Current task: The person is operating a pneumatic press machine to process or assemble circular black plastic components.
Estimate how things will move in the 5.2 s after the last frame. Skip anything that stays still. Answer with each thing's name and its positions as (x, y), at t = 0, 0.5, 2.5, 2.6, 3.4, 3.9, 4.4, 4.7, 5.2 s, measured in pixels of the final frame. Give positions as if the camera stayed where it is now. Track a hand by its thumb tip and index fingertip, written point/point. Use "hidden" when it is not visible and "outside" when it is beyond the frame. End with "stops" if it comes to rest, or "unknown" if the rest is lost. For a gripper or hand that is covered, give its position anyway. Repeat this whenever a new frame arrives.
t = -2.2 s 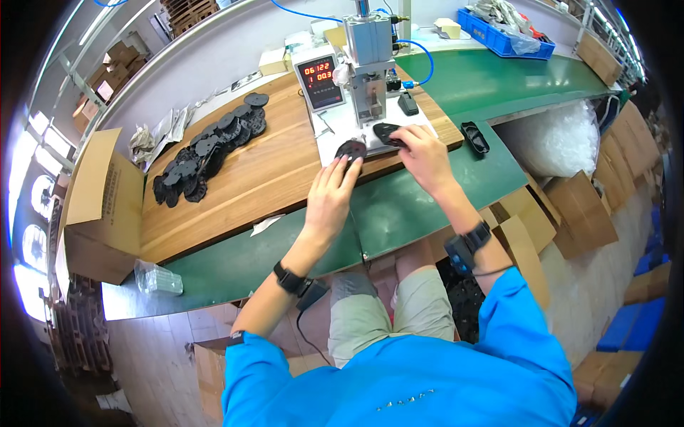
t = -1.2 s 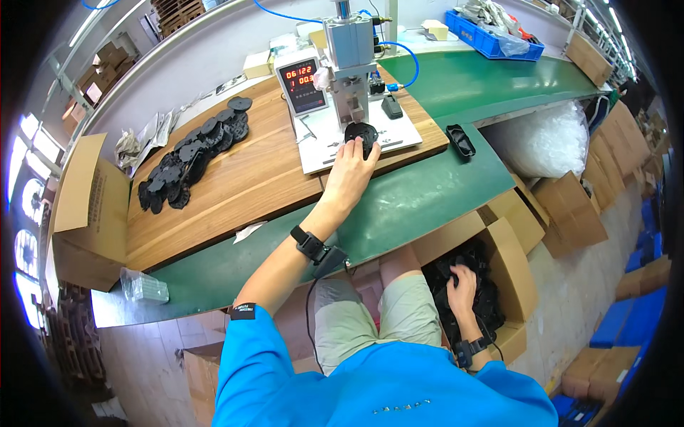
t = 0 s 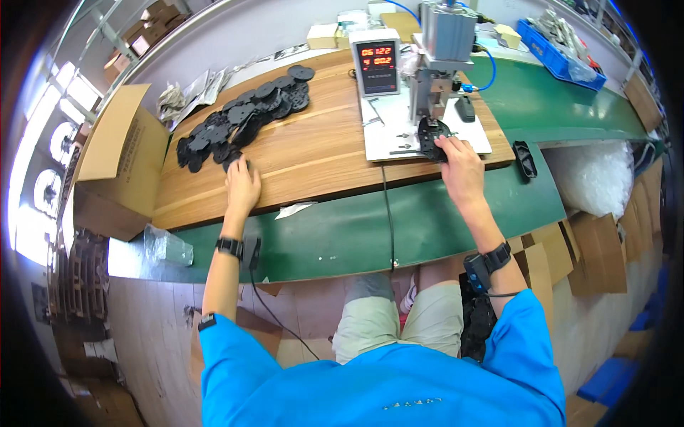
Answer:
black plastic disc: (232, 161) (293, 192) (430, 138) (427, 138) (431, 140) (473, 230) (482, 310) (475, 308) hidden
black plastic disc: hidden (216, 155) (216, 155) (216, 155) (290, 195) (421, 161) (436, 135) stops
left hand: (255, 171)/(244, 155) (294, 218)/(298, 191) (277, 152)/(266, 135) (257, 154)/(243, 140) (291, 215)/(296, 187) (399, 180)/(422, 162) (417, 155)/(440, 140) (421, 158)/(442, 138) (419, 157)/(440, 127)
right hand: (446, 160)/(439, 141) (439, 151)/(431, 140) (443, 162)/(434, 142) (443, 162)/(434, 143) (437, 154)/(430, 143) (465, 236)/(471, 223) (486, 318)/(490, 312) (479, 309)/(485, 301) (456, 190)/(459, 160)

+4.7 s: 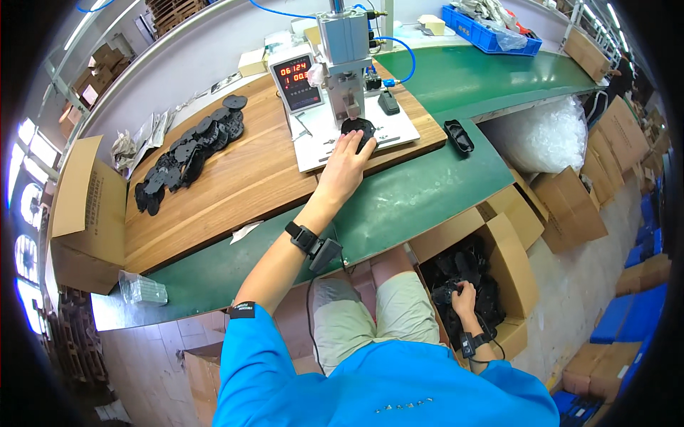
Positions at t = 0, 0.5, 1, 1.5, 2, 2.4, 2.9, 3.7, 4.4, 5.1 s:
black plastic disc: (358, 132) (355, 136) (355, 137) (357, 137) (355, 137) (357, 136) (453, 284) hidden hidden hidden
black plastic disc: hidden hidden hidden (184, 171) (254, 185) (285, 188) (354, 134) stops
black plastic disc: hidden hidden hidden (203, 187) (203, 187) (203, 187) (203, 187) (203, 187) (208, 190) (265, 193)
left hand: (356, 159)/(372, 137) (353, 159)/(366, 127) (224, 163)/(218, 148) (193, 173)/(190, 165) (271, 194)/(261, 175) (290, 205)/(295, 183) (352, 159)/(366, 141) (352, 162)/(374, 125) (236, 191)/(215, 178) (264, 209)/(268, 188)
right hand: (455, 293)/(460, 284) (392, 182)/(388, 153) (373, 157)/(362, 142) (373, 159)/(363, 143) (370, 154)/(361, 143) (371, 151)/(366, 139) (456, 290)/(458, 281) (394, 184)/(390, 157) (366, 156)/(360, 143) (367, 150)/(363, 147)

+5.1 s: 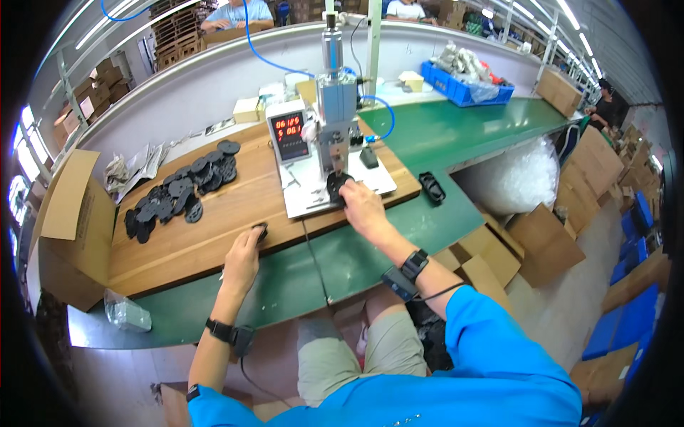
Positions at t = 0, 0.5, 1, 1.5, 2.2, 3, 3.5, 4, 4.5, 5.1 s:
black plastic disc: (339, 187) (353, 187) (445, 328) hidden hidden hidden hidden hidden hidden hidden
black plastic disc: (260, 232) (332, 204) (346, 183) (342, 186) (334, 187) (340, 187) (388, 225) (441, 330) (433, 317) hidden
black plastic disc: (193, 211) (193, 211) (193, 211) (193, 211) (189, 205) (252, 240) (330, 200) (343, 183) stops
left hand: (254, 249)/(259, 230) (322, 225)/(335, 209) (334, 206)/(347, 193) (332, 208)/(347, 183) (210, 218)/(199, 203) (258, 263)/(256, 243) (322, 223)/(338, 204) (339, 202)/(345, 186) (337, 209)/(335, 187) (335, 206)/(331, 185)
right hand: (348, 200)/(345, 197) (365, 206)/(363, 192) (450, 327)/(453, 319) (387, 249)/(385, 229) (351, 203)/(342, 190) (349, 201)/(341, 190) (390, 236)/(391, 222) (440, 335)/(443, 329) (428, 320)/(433, 315) (412, 302)/(410, 297)

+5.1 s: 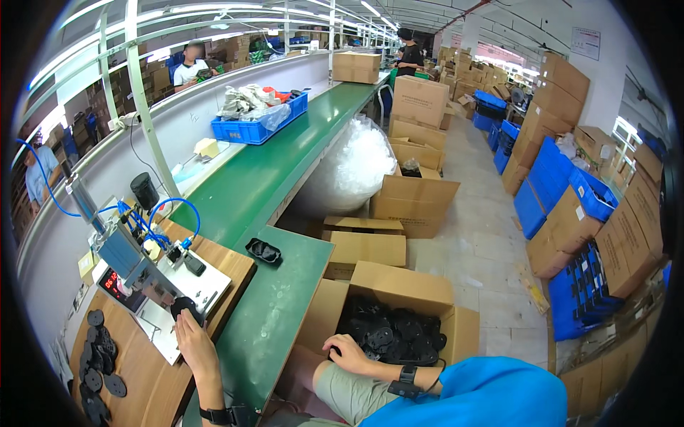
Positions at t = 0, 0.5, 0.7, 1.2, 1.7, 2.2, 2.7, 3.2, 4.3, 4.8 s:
black plastic disc: (186, 312) (186, 312) (182, 310) (182, 314) (178, 319) (177, 321) (179, 321) (178, 322) (172, 325) (168, 336)
black plastic disc: (114, 384) (114, 384) (114, 384) (114, 384) (119, 386) (132, 384) (132, 373) (133, 376) (142, 383) (146, 373)
left hand: (199, 326)/(182, 311) (194, 333)/(181, 312) (201, 329)/(180, 310) (171, 360)/(149, 338) (141, 396)/(125, 388) (145, 396)/(126, 385) (140, 391)/(125, 385) (140, 391)/(130, 386) (151, 392)/(137, 376) (162, 387)/(147, 369)
right hand: (330, 351)/(325, 348) (230, 340)/(215, 325) (203, 327)/(190, 312) (199, 322)/(194, 319) (209, 320)/(198, 314) stops

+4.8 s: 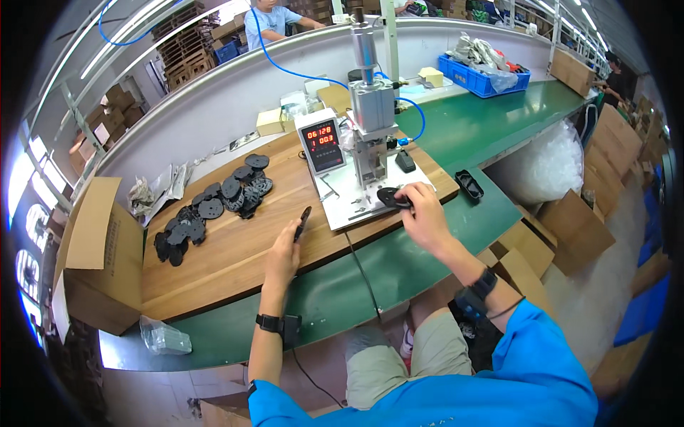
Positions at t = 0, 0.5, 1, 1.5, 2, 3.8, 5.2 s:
black plastic disc: (393, 197) (493, 319) (481, 328) hidden hidden hidden hidden
black plastic disc: (302, 223) (387, 200) (394, 192) (393, 192) (389, 192) (389, 195) (501, 312)
black plastic disc: hidden hidden hidden hidden hidden (270, 224) (386, 222)
left hand: (298, 244)/(299, 221) (369, 228)/(385, 205) (378, 215)/(394, 194) (377, 219)/(391, 198) (380, 220)/(381, 194) (276, 245)/(273, 228) (375, 241)/(389, 224)
right hand: (409, 212)/(403, 199) (498, 323)/(501, 313) (484, 332)/(487, 326) (470, 307)/(472, 293) (392, 216)/(389, 195) (394, 210)/(386, 204) (493, 315)/(495, 308)

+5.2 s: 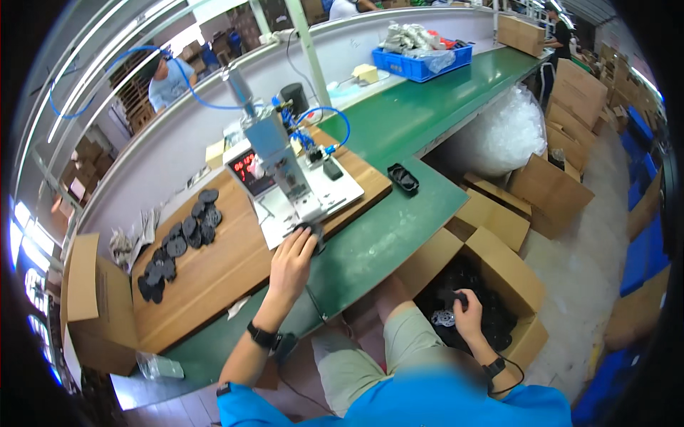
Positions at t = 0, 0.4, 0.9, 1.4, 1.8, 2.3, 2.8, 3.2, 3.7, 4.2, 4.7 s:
black plastic disc: (455, 300) (466, 316) (445, 293) hidden hidden hidden hidden hidden hidden hidden hidden
black plastic disc: (310, 235) (303, 205) (304, 207) (306, 208) (305, 204) (309, 208) (309, 208) (308, 208) (303, 208) (312, 215) (414, 283)
black plastic disc: hidden hidden hidden (200, 236) (200, 236) (200, 236) (220, 255) (243, 281) (277, 235) (271, 220) (278, 235)
left hand: (304, 254)/(312, 236) (304, 223)/(309, 204) (307, 224)/(309, 207) (308, 229)/(307, 205) (316, 228)/(308, 200) (223, 250)/(207, 234) (238, 263)/(225, 249) (255, 298)/(252, 276) (272, 259)/(278, 237) (269, 245)/(268, 222) (276, 258)/(282, 236)
right hand: (456, 301)/(457, 294) (467, 318)/(470, 311) (446, 297)/(446, 286) (335, 244)/(322, 221) (319, 216)/(314, 207) (324, 223)/(310, 211) (325, 221)/(312, 209) (323, 220)/(311, 211) (313, 218)/(309, 217) (321, 231)/(315, 220) (421, 299)/(417, 284)

